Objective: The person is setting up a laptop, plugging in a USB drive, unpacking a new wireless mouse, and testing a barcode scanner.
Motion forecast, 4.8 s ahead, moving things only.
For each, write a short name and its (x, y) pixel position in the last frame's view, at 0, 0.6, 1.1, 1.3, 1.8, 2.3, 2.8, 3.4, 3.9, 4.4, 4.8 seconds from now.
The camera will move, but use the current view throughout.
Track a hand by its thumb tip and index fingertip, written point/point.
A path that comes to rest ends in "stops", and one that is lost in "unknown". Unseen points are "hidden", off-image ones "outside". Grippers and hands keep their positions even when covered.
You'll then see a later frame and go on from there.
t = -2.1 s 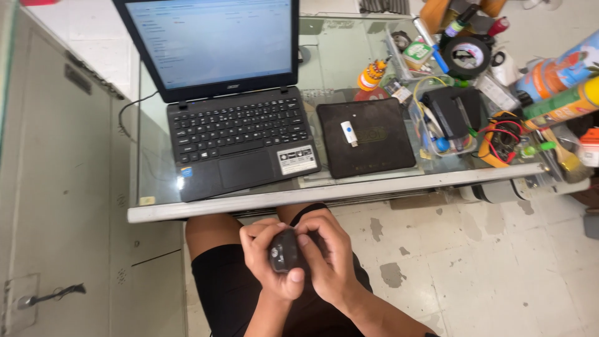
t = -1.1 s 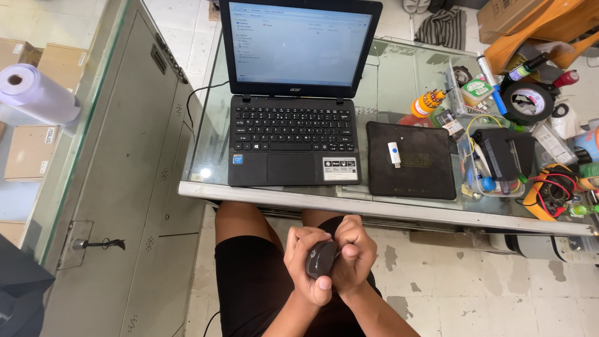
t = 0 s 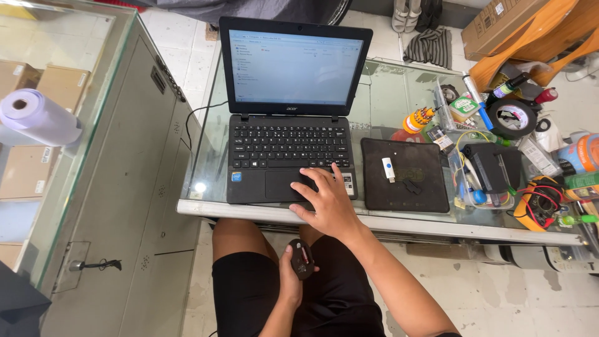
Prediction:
black wireless mouse: (300, 258) (304, 259) (295, 259) (284, 265) (281, 274) (292, 273) (306, 264) (301, 252) (305, 260) (306, 261) (312, 260)
red battery: (304, 255) (308, 255) (299, 254) (287, 258) (285, 267) (296, 266) (303, 273) (301, 271) (299, 269) (301, 272) (310, 273)
left hand: (289, 247)/(305, 248) (292, 246)/(308, 250) (277, 249)/(297, 246) (262, 255)/(287, 251) (253, 269)/(284, 258) (278, 293)/(286, 255) (286, 255)/(312, 245) (289, 263)/(295, 234) (279, 251)/(303, 231) (279, 254)/(305, 231) (289, 256)/(311, 229)
right hand: (291, 206)/(294, 187) (292, 205)/(295, 186) (313, 198)/(320, 184) (325, 224)/(328, 213) (309, 281)/(306, 273) (311, 273)/(303, 253) (312, 261)/(312, 257) (311, 267)/(307, 262) (349, 262)/(339, 260) (336, 276)/(330, 268) (326, 278)/(330, 264)

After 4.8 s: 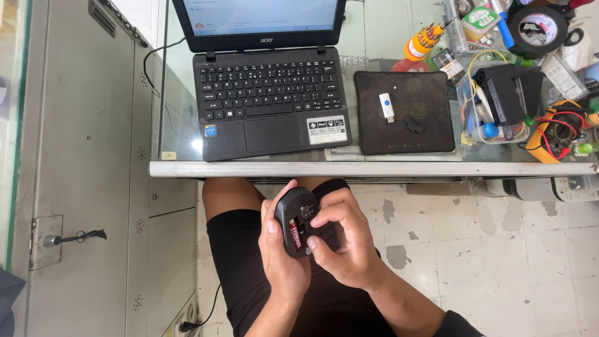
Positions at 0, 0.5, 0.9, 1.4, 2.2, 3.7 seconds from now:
black wireless mouse: (297, 221) (289, 219) (289, 217) (305, 198) (330, 179) hidden
red battery: (295, 235) (287, 231) (284, 227) hidden hidden hidden
left hand: (268, 220)/(294, 186) (263, 218)/(284, 188) (263, 211)/(285, 186) (283, 200)/(295, 172) (306, 167)/(315, 173) unknown
right hand: (313, 239)/(316, 224) (301, 233)/(310, 226) (306, 231)/(306, 220) (318, 209)/(311, 200) (349, 188)/(363, 190) (542, 133)/(569, 118)

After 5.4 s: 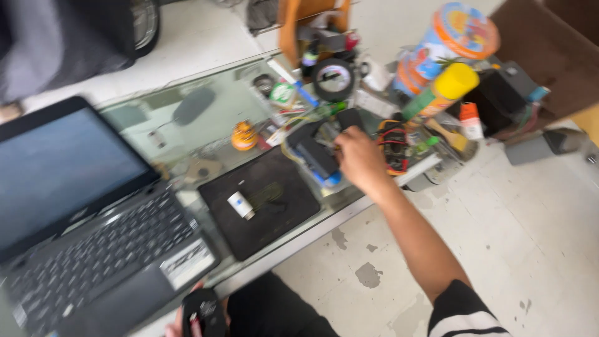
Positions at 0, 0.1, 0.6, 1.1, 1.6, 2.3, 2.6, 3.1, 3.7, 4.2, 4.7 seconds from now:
black wireless mouse: (203, 315) (203, 322) outside outside outside outside (185, 329) (181, 309) outside outside outside
red battery: (195, 326) (194, 333) outside outside outside outside (175, 336) (173, 319) (217, 260) (225, 244) (225, 244)
flat metal pry tool with white label: hidden hidden (337, 191) outside outside outside (247, 217) (263, 198) stops
left hand: (185, 308)/(196, 285) (165, 328)/(194, 291) outside/(198, 316) outside outside outside (191, 334)/(188, 297) (145, 315)/(174, 284) outside/(141, 316) outside/(144, 312) outside/(180, 310)
right hand: (341, 152)/(339, 148) (342, 145)/(342, 145) (348, 181)/(350, 185) outside outside outside/(192, 303) (250, 214)/(260, 181) (204, 269)/(191, 255) (223, 258)/(229, 253) outside (190, 334)/(181, 336)

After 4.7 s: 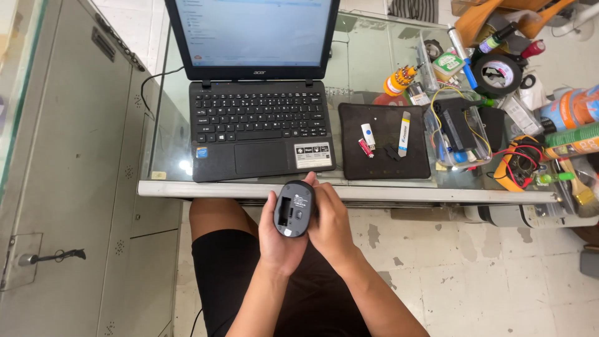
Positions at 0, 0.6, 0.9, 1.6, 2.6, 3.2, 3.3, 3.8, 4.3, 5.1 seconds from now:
black wireless mouse: (294, 209) (285, 203) (283, 205) (283, 206) (297, 206) (286, 220) (285, 221) (284, 221) (281, 222) (268, 234)
black battery cover: (391, 153) (391, 153) (391, 153) (391, 153) hidden (287, 212) (285, 213) (284, 215) (280, 214) hidden
left hand: (272, 192)/(310, 177) (262, 209)/(270, 175) (268, 215)/(272, 179) (269, 216)/(269, 183) (296, 212)/(292, 184) (295, 227)/(284, 198) (295, 228)/(285, 199) (296, 227)/(287, 199) (293, 224)/(286, 203) (242, 241)/(250, 225)
right hand: (309, 199)/(303, 196) (306, 211)/(303, 205) (298, 213)/(301, 208) (299, 219)/(292, 213) (382, 163)/(383, 152) (299, 211)/(296, 208) (298, 211)/(292, 210) (297, 213)/(289, 212) (296, 215)/(287, 215) (277, 223)/(273, 207)

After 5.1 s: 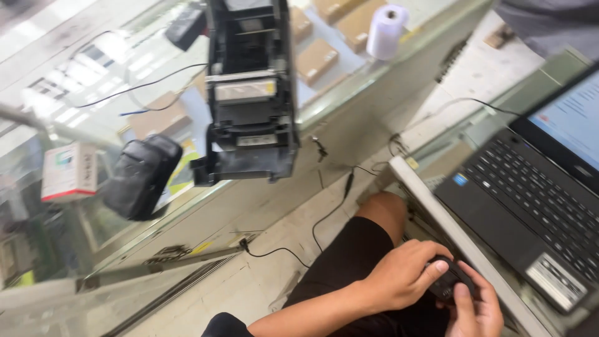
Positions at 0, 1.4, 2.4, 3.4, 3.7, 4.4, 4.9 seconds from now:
black wireless mouse: (450, 280) outside stops
small white and red product box: (69, 172) hidden (405, 275) stops
left hand: (445, 265)/(450, 259) (335, 85)/(320, 53) (412, 292)/(406, 245) stops
right hand: (458, 280)/(460, 263) (561, 336)/outside outside (482, 239)/(502, 233) (480, 239)/(499, 232) (480, 239)/(505, 227) (481, 239)/(507, 230)

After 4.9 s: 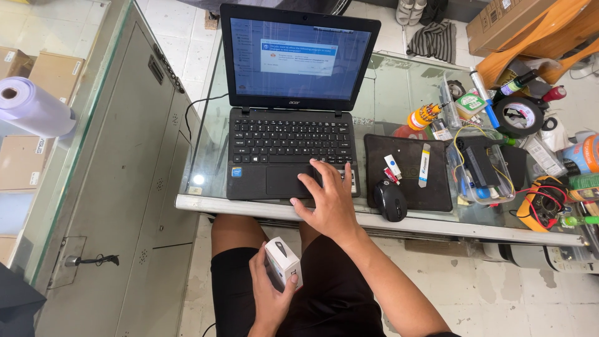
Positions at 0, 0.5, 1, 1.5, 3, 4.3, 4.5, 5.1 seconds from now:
small white and red product box: (282, 264) (282, 264) (278, 270) (292, 267) (297, 291) (308, 153) (298, 158) (298, 158)
white wrapping pouch: hidden hidden hidden hidden hidden (380, 243) (375, 257) (353, 261)
left hand: (295, 274)/(263, 244) (295, 275)/(263, 245) (293, 278)/(256, 255) (300, 273)/(271, 259) (298, 304)/(288, 282) (313, 173)/(321, 126) (373, 240)/(361, 210) (327, 235)/(322, 239)
right hand: (293, 199)/(300, 178) (294, 199)/(301, 176) (308, 225)/(312, 211) (291, 278)/(292, 247) (309, 287)/(303, 284) (401, 235)/(402, 231) (387, 241)/(390, 238) (369, 254)/(372, 263)

